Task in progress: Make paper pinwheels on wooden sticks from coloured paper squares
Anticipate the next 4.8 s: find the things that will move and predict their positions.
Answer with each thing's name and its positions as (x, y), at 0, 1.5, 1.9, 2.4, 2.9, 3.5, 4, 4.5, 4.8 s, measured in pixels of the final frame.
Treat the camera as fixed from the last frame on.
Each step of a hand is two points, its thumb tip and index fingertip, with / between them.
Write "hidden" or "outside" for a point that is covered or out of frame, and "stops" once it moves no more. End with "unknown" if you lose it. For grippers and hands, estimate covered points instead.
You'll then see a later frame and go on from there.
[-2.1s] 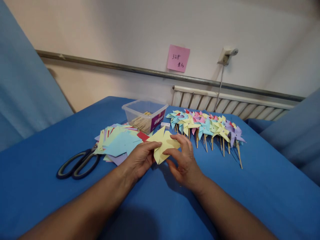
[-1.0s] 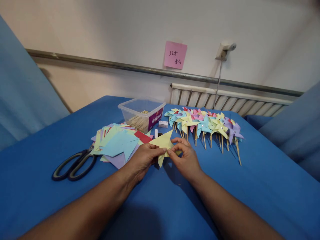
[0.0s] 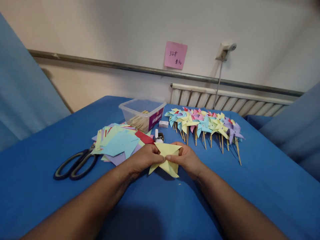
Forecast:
yellow paper pinwheel: (166, 159) (162, 143) (163, 143) (164, 147) (164, 148) (164, 149) (164, 149) (168, 153) (165, 161)
left hand: (167, 161)/(166, 160) (161, 142)/(163, 137) (164, 145)/(165, 142) (168, 149)/(168, 148) (169, 149)/(169, 148) (170, 149)/(170, 148) (170, 149)/(170, 148) (168, 155)/(173, 150) (166, 163)/(167, 160)
right hand: (166, 157)/(170, 149) (170, 156)/(166, 143) (168, 151)/(169, 154) (169, 149)/(172, 154) (168, 149)/(172, 155) (169, 149)/(171, 155) (170, 149)/(172, 155) (172, 145)/(173, 142) (166, 157)/(168, 148)

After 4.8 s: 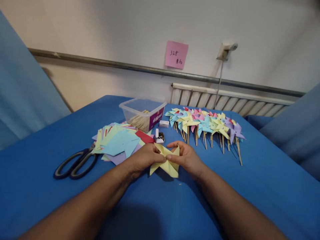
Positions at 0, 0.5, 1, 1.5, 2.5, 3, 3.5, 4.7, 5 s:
yellow paper pinwheel: (166, 160) (172, 144) (168, 146) (162, 143) (166, 144) (166, 144) (165, 143) (149, 128) (141, 125)
left hand: (167, 162)/(168, 159) (172, 146)/(173, 143) (170, 146)/(171, 142) (161, 142)/(163, 138) (167, 146)/(167, 146) (168, 147)/(167, 147) (167, 146)/(166, 145) (150, 131)/(147, 130) (142, 127)/(139, 125)
right hand: (166, 157)/(168, 147) (174, 142)/(181, 139) (173, 144)/(177, 139) (168, 155)/(166, 149) (171, 149)/(172, 153) (170, 148)/(172, 153) (171, 146)/(172, 150) (178, 138)/(177, 141) (171, 145)/(172, 145)

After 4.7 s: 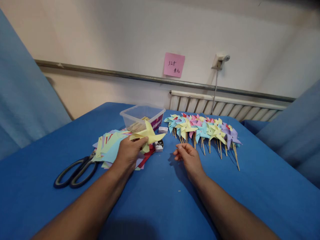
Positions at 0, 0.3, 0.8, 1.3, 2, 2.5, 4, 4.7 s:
yellow paper pinwheel: (150, 135) (142, 132) (144, 134) (146, 134) (146, 135) (146, 135) (152, 139) (157, 142)
left hand: (150, 139)/(148, 137) (143, 135)/(140, 132) (146, 137)/(144, 135) (146, 137)/(145, 134) (147, 138)/(147, 136) (147, 138)/(147, 137) (153, 141)/(153, 139) (157, 144)/(154, 142)
right hand: (178, 145)/(176, 147) (171, 151)/(171, 151) (158, 146)/(158, 145) (158, 146)/(159, 145) (161, 145)/(159, 146) (161, 144)/(159, 145) (171, 155)/(170, 157) (172, 155)/(171, 157)

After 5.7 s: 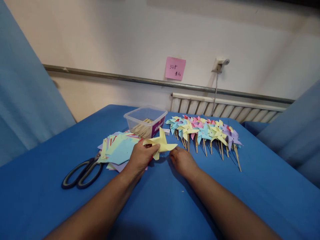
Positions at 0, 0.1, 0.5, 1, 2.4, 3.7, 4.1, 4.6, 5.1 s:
yellow paper pinwheel: (162, 143) (161, 143) (162, 144) (161, 144) (168, 148) (169, 149) (169, 149) (170, 148) (171, 150)
left hand: (162, 145)/(159, 143) (162, 145)/(159, 143) (162, 145)/(159, 143) (162, 145)/(159, 144) (170, 153)/(166, 152) (171, 153)/(167, 153) (172, 154)/(168, 153) (171, 155)/(168, 154) (168, 156)/(170, 155)
right hand: (172, 157)/(170, 157) (173, 156)/(171, 156) (175, 156)/(173, 156) (176, 157)/(173, 157) (174, 154)/(172, 157) (175, 155)/(173, 157) (175, 156)/(173, 158) (174, 156)/(173, 158) (174, 155)/(177, 146)

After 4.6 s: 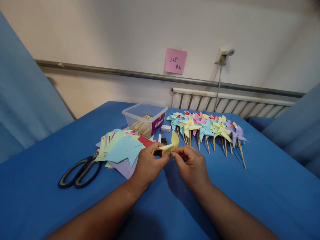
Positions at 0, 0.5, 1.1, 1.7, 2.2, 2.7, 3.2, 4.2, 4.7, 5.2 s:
yellow paper pinwheel: (170, 146) (171, 148) (172, 153) (173, 152) (174, 151) (172, 152) (171, 151) (177, 168) hidden hidden
left hand: (171, 153)/(168, 152) (169, 154)/(170, 153) (170, 156)/(171, 153) (169, 156)/(170, 154) (173, 155)/(171, 153) (173, 153)/(168, 153) (172, 153)/(169, 153) (177, 169)/(174, 169) unknown
right hand: (175, 154)/(173, 156) (174, 152)/(177, 143) (174, 153)/(172, 154) (174, 153)/(172, 152) (176, 153)/(174, 151) (172, 152)/(170, 149) (170, 156)/(168, 150) unknown

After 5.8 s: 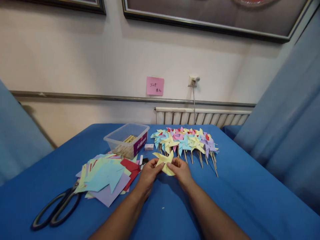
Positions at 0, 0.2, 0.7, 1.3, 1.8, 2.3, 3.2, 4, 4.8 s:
yellow paper pinwheel: (166, 162) (165, 162) (162, 161) (160, 159) (157, 158) (157, 164) stops
wooden stick: (161, 144) (163, 151) (169, 169) (162, 171) (159, 176) (160, 179) (164, 184) stops
left hand: (165, 162)/(164, 163) (165, 163)/(163, 164) (163, 164)/(158, 162) (162, 169)/(161, 162) (156, 162)/(157, 163) (157, 162)/(157, 163) (160, 165)/(157, 168) stops
right hand: (168, 162)/(169, 165) (164, 164)/(166, 163) (167, 166)/(165, 169) (163, 167)/(160, 164) (160, 175)/(155, 162) (165, 169)/(163, 168) (158, 168)/(161, 175) stops

